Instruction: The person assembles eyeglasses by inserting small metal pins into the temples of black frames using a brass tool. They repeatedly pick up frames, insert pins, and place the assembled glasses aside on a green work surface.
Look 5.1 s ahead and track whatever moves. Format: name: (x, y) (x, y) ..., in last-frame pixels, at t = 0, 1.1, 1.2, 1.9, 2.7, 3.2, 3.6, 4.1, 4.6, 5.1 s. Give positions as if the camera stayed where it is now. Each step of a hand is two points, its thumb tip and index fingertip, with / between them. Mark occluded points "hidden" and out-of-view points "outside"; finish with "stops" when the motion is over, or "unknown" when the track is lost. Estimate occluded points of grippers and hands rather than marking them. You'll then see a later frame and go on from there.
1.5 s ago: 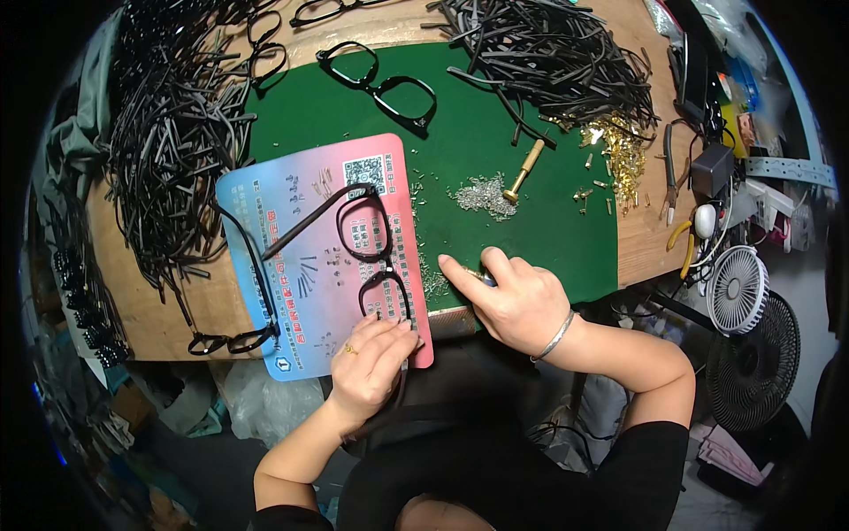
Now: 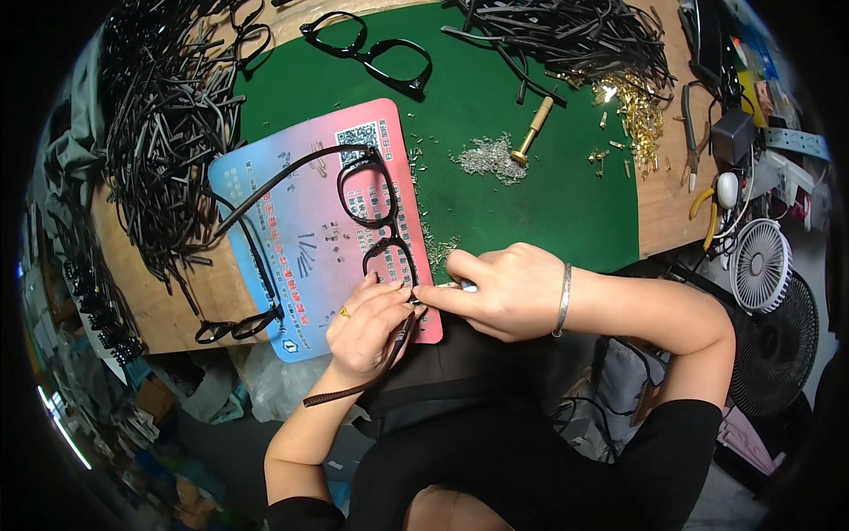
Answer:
black eyeglasses with temples: (377, 231) (361, 279) (368, 293) (242, 316) stops
green screwdriver with brass tip: (467, 284) (475, 283) (454, 280) (489, 273) (619, 186) (617, 185) (612, 180) (529, 263) (502, 266) (542, 242)
black temple arm: hidden hidden hidden hidden (272, 289) (409, 289) (427, 297) (461, 323) (453, 321) (410, 297)
left hand: (418, 306)/(410, 305) (429, 326)/(417, 324) (452, 357)/(439, 339) (273, 289)/(260, 285) (234, 247)/(232, 230) (402, 296)/(407, 271) (424, 297)/(432, 272) (459, 330)/(466, 301) (457, 319)/(472, 298) (409, 290)/(416, 263)
right hand: (468, 312)/(431, 290) (482, 306)/(456, 265) (467, 301)/(445, 263) (485, 289)/(468, 255) (590, 190)/(599, 188) (598, 180)/(608, 176) (586, 177)/(602, 181) (480, 299)/(479, 289) (460, 302)/(464, 282) (529, 261)/(523, 221)

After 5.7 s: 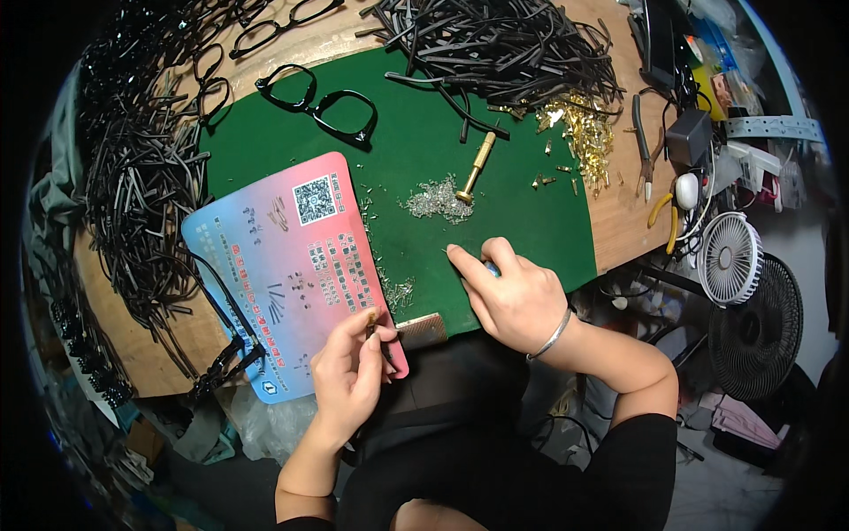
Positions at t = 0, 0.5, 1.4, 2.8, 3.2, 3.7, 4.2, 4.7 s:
green screwdriver with brass tip: (492, 269) (473, 294) (434, 342) (413, 324) (436, 286) (495, 271) (554, 172) (582, 212)
black temple arm: (375, 342) (372, 321) (381, 324) (389, 317) hidden hidden hidden hidden
black temple arm: hidden hidden hidden hidden hidden (414, 131) (291, 339) (342, 421)
left hand: (372, 334)/(377, 309) (376, 319)/(381, 297) (380, 317)/(377, 291) (382, 304)/(381, 276) (446, 163)/(454, 136) (364, 143)/(359, 131) (241, 320)/(256, 286) (301, 342)/(319, 303)
right hand: (479, 287)/(458, 251) (459, 310)/(436, 280) (411, 325)/(392, 317) (422, 343)/(407, 304) (443, 306)/(431, 271) (489, 284)/(482, 266) (544, 183)/(553, 177) (548, 220)/(553, 214)

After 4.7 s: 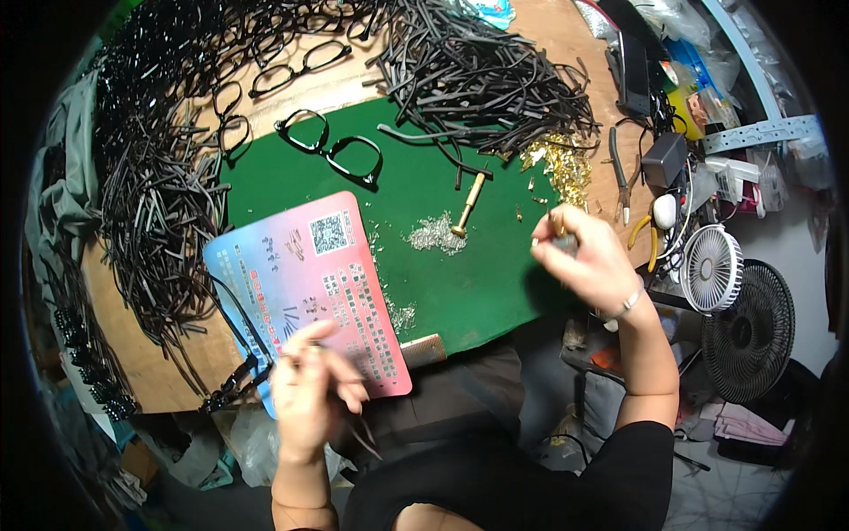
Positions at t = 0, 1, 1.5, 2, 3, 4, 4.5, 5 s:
green screwdriver with brass tip: (564, 239) (456, 308) (453, 294) (494, 278) (410, 338) (417, 328) (444, 292) hidden
black eyeglass frame front: (329, 146) (329, 146) (329, 146) (329, 146) (329, 146) (329, 146) (329, 146) (314, 116)
black temple arm: (353, 425) (422, 349) (380, 333) (381, 338) (373, 336) (376, 331) (375, 338) (425, 374)
left hand: (319, 352)/(335, 319) (423, 355)/(432, 329) (383, 336)/(386, 307) (379, 338)/(385, 307) (376, 334)/(378, 308) (375, 332)/(378, 300) (360, 317)/(363, 285) (343, 389)/(357, 328)
right hand: (534, 247)/(538, 242) (421, 318)/(423, 317) (445, 321)/(448, 259) (473, 292)/(459, 263) (414, 348)/(397, 324) (398, 330)/(389, 320) (444, 311)/(438, 283) (310, 146)/(311, 138)

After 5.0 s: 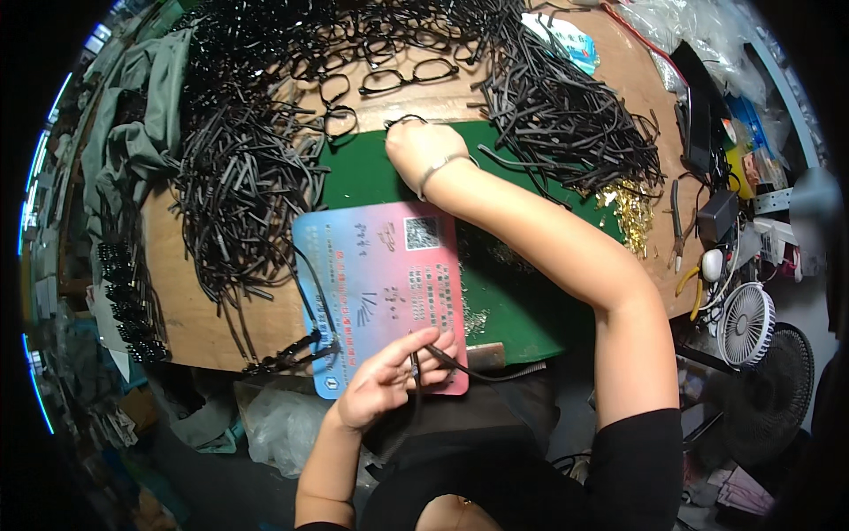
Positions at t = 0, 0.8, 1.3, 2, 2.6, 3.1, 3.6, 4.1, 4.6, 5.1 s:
green screwdriver with brass tip: hidden hidden (487, 346) (519, 335) (514, 327) (505, 329) (483, 325) (484, 321) (515, 326) (523, 315)
black eyeglass frame front: (414, 127) (445, 371) (448, 369) (443, 376) (439, 375) (447, 379) (437, 381) (441, 378) (438, 345) (437, 318)
black temple arm: (417, 380) (397, 345) (420, 383) (422, 391) (417, 400) (424, 397) (405, 384) (423, 397) (421, 379) (360, 368)
black temple arm: (484, 376) (351, 326) (375, 354) (385, 371) (384, 375) (393, 366) (375, 309) (388, 324) (373, 342) (375, 273)
left hand: (406, 379)/(427, 326) (411, 315)/(411, 310) (424, 320)/(424, 314) (422, 323)/(425, 317) (424, 328)/(431, 320) (435, 329)/(440, 320) (433, 320)/(437, 316) (436, 322)/(439, 314) (427, 300)/(429, 292) (411, 330)/(417, 307)
right hand: (406, 154)/(406, 147) (476, 397)/(468, 391) (490, 356)/(476, 321) (508, 355)/(505, 316) (506, 343)/(488, 317) (504, 340)/(475, 315) (475, 348)/(454, 328) (480, 340)/(463, 319) (492, 348)/(481, 320) (512, 336)/(497, 310)

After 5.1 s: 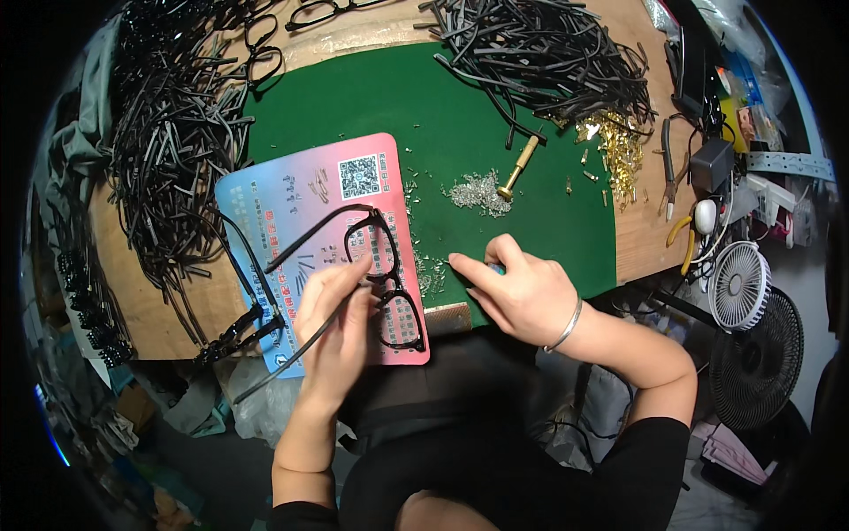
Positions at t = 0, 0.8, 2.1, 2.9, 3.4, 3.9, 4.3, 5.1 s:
green screwdriver with brass tip: (496, 268) (487, 279) (462, 312) (455, 308) (468, 281) (479, 289) (484, 289) (590, 188)
black eyeglass frame front: (387, 280) (374, 265) (377, 258) (380, 253) (345, 431) (261, 326) (249, 325) (249, 325)
black temple arm: (305, 346) (373, 412) (369, 401) (377, 393) (282, 416) hidden hidden hidden
black temple arm: (312, 231) (298, 220) (287, 203) (303, 191) (272, 345) (254, 241) stops
left hand: (361, 294)/(364, 267) (412, 342)/(407, 334) (403, 329)/(402, 324) (406, 327)/(406, 327) (375, 414)/(320, 382) (296, 318)/(282, 301) (220, 160)/(224, 155) (318, 274)/(312, 228)
right hand: (484, 292)/(464, 262) (480, 295)/(456, 265) (459, 332)/(420, 320) (459, 328)/(422, 302) (469, 298)/(452, 267) (475, 303)/(462, 273) (475, 304)/(462, 276) (564, 193)/(576, 195)

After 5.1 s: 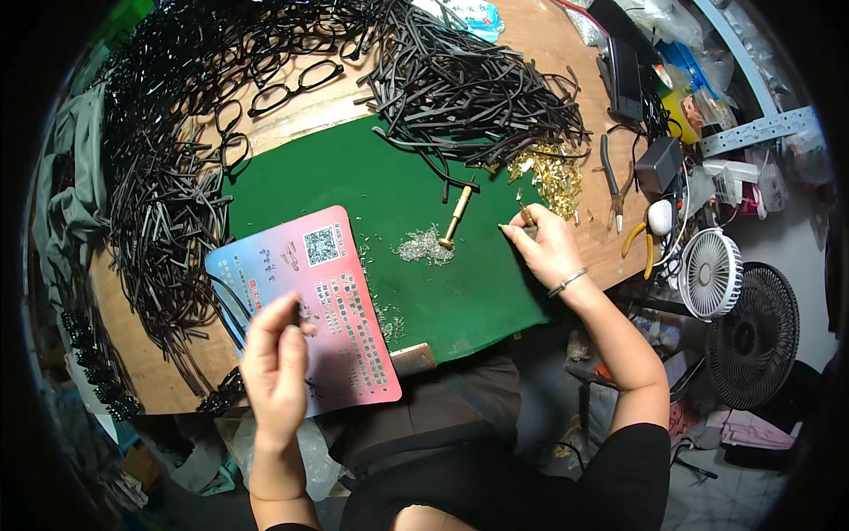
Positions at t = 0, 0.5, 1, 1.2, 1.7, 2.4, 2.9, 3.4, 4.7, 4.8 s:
green screwdriver with brass tip: (529, 220) (445, 339) (442, 333) (438, 324) (431, 329) (474, 295) (474, 293) (402, 349) (428, 307) (436, 314)
black temple arm: (297, 319) (406, 371) (411, 377) (410, 368) (401, 368) (384, 349) (376, 358) (369, 352) (369, 318) (398, 289)
left hand: (293, 329)/(284, 293) (401, 380)/(410, 353) (408, 381)/(423, 366) (406, 375)/(421, 356) (408, 370)/(420, 349) (376, 346)/(380, 322) (369, 348)/(374, 328) (374, 345)/(373, 325) (379, 316)/(380, 293) (407, 285)/(408, 261)
right hand: (505, 230)/(519, 229) (416, 355)/(421, 344) (414, 360)/(415, 351) (405, 350)/(407, 343) (404, 357)/(407, 332) (462, 315)/(442, 281) (463, 312)/(440, 281) (409, 360)/(383, 342) (434, 327)/(422, 294) (437, 331)/(426, 299)

